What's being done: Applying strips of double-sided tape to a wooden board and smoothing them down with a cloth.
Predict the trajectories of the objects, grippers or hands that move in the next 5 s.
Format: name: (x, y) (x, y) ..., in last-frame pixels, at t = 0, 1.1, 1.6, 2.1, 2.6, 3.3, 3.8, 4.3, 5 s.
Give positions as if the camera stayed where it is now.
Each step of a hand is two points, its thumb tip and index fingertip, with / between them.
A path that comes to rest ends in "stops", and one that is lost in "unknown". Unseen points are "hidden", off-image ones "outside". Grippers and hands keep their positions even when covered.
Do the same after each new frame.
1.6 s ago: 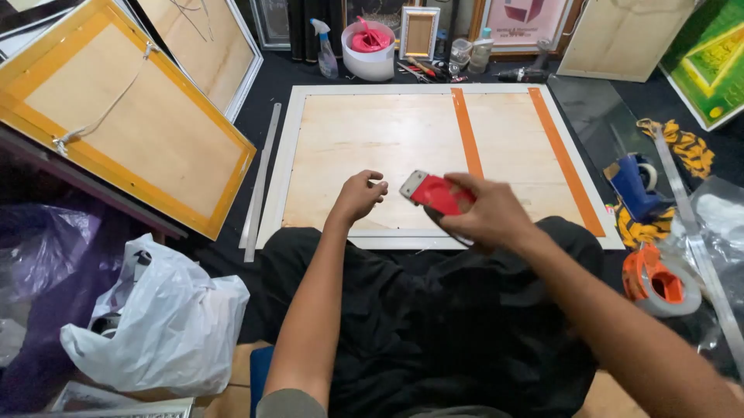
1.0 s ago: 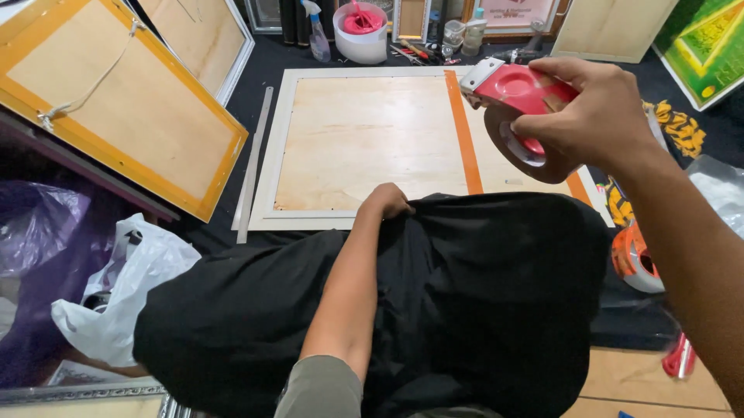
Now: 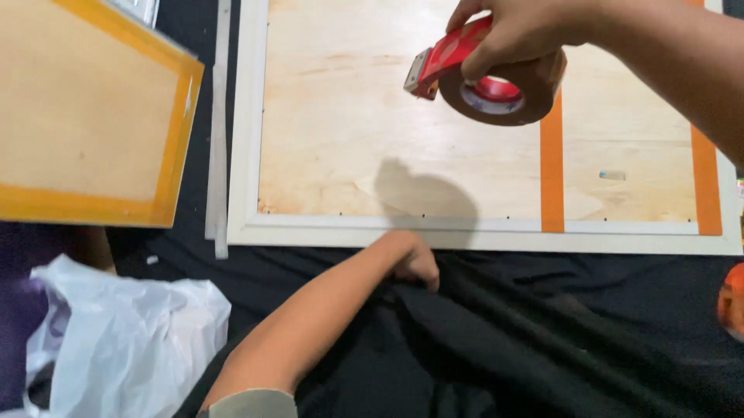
red tape dispenser with brown tape roll: (482, 75) (424, 29) (445, 83) (443, 101) (426, 75) (415, 13) outside outside outside
left hand: (432, 297)/(420, 310) outside/(351, 4) outside/(388, 16) (414, 41)/(412, 44) (411, 41)/(406, 43) outside outside outside outside
right hand: (469, 78)/(452, 31) (431, 71)/(444, 11) (452, 120)/(473, 61) (450, 136)/(469, 81) (428, 114)/(438, 57) (400, 37)/(431, 3) outside outside outside

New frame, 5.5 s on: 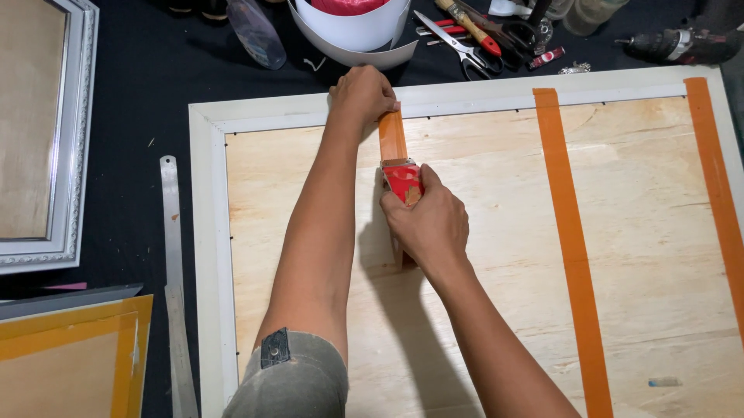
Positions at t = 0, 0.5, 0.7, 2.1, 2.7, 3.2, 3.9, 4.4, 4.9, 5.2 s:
red tape dispenser with brown tape roll: (402, 189) (402, 189) (401, 190) (393, 192) (390, 195) (388, 198) stops
left hand: (397, 107)/(394, 102) (394, 100)/(385, 91) stops
right hand: (396, 197)/(414, 202) (397, 199)/(411, 202) (396, 200)/(406, 198) (390, 201)/(392, 184) (386, 202)/(390, 197) (384, 201)/(389, 201) (378, 199)/(378, 184) (378, 198)/(385, 187) (381, 201)/(385, 190) (375, 197)/(380, 191)

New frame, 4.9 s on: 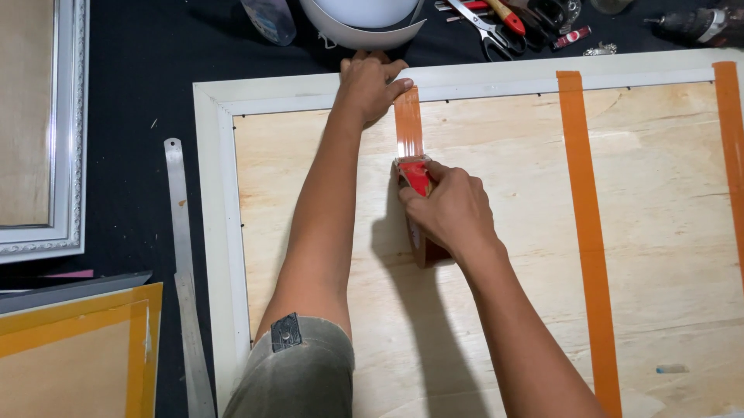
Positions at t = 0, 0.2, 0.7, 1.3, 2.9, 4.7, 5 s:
red tape dispenser with brown tape roll: (415, 183) (413, 184) (416, 188) (424, 225) outside outside outside
left hand: (409, 78)/(406, 70) (410, 80)/(409, 56) (420, 145)/(430, 142) (423, 142)/(408, 158) unknown
right hand: (412, 191)/(412, 178) (406, 186)/(407, 179) (398, 191)/(424, 187) (419, 254)/(425, 235) outside outside outside

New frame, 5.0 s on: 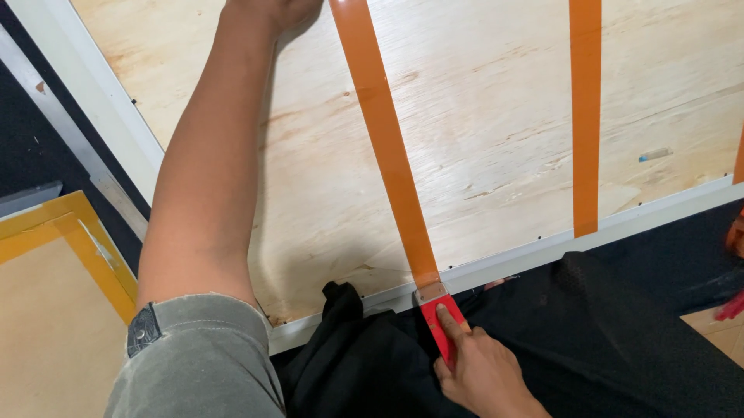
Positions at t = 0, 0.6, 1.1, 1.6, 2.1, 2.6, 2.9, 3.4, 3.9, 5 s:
red tape dispenser with brown tape roll: (443, 325) (443, 323) (441, 324) (445, 325) (446, 325) (437, 315) (450, 319) (540, 119) (522, 126) (522, 126)
right hand: (435, 359)/(441, 303) (435, 357)/(442, 300) (431, 356)/(438, 301) (432, 359)/(442, 303) (438, 355)/(443, 303) (431, 338)/(437, 320) (462, 345)/(459, 320) (545, 174)/(517, 138) (508, 255)/(503, 237) (545, 298)/(537, 294)

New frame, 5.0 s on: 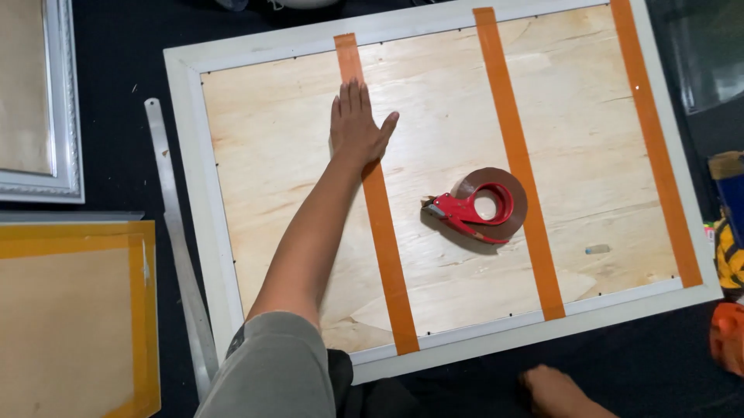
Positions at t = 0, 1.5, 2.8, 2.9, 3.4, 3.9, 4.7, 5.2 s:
red tape dispenser with brown tape roll: (480, 208) (480, 208) (480, 208) (480, 208) (466, 206) (466, 202) (367, 288) (365, 292)
left hand: (394, 112)/(362, 83) (390, 332)/(394, 284) (415, 250)/(388, 204) (415, 312)/(401, 252) (357, 396)/(389, 355) (279, 317)/(275, 278) (305, 294)/(310, 263) (318, 279)/(323, 270)
right hand: (530, 394)/(521, 390) (415, 281)/(418, 273) (428, 276)/(429, 266) (449, 256)/(459, 245) (463, 240)/(484, 221) (463, 236)/(477, 214) (390, 314)/(372, 282) (383, 318)/(368, 286)

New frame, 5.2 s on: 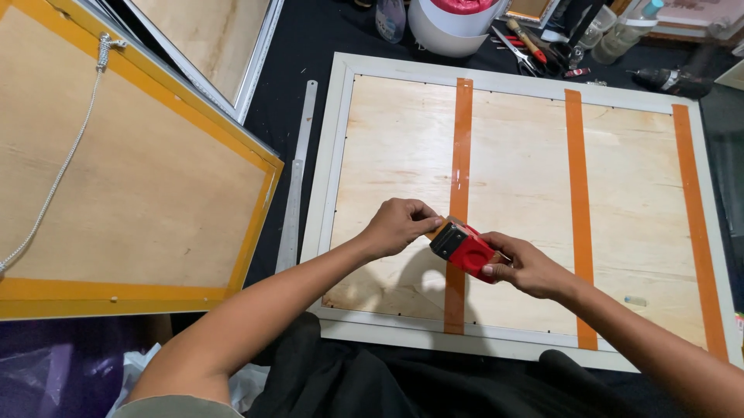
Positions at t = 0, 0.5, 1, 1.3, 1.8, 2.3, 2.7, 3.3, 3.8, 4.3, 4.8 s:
red tape dispenser with brown tape roll: (465, 248) (441, 257) (394, 256) (390, 259) (395, 258) (380, 247) (349, 200) (335, 176) (348, 162) (347, 151) (347, 82)
left hand: (440, 222)/(438, 222) (407, 229)/(404, 233) (352, 227)/(349, 230) (317, 212)/(314, 214) (340, 192)/(336, 194) (352, 175)/(349, 176) (344, 144)/(342, 146) (342, 134)/(339, 134) (344, 119)/(340, 120) (354, 102)/(351, 106) (358, 71)/(365, 69)
right hand: (479, 268)/(467, 246) (450, 297)/(450, 247) (407, 299)/(400, 241) (401, 294)/(388, 236) (397, 298)/(394, 238) (369, 285)/(381, 233) (337, 223)/(358, 193) (317, 193)/(347, 166) (330, 193)/(359, 151) (324, 161)/(361, 146) (329, 88)/(361, 82)

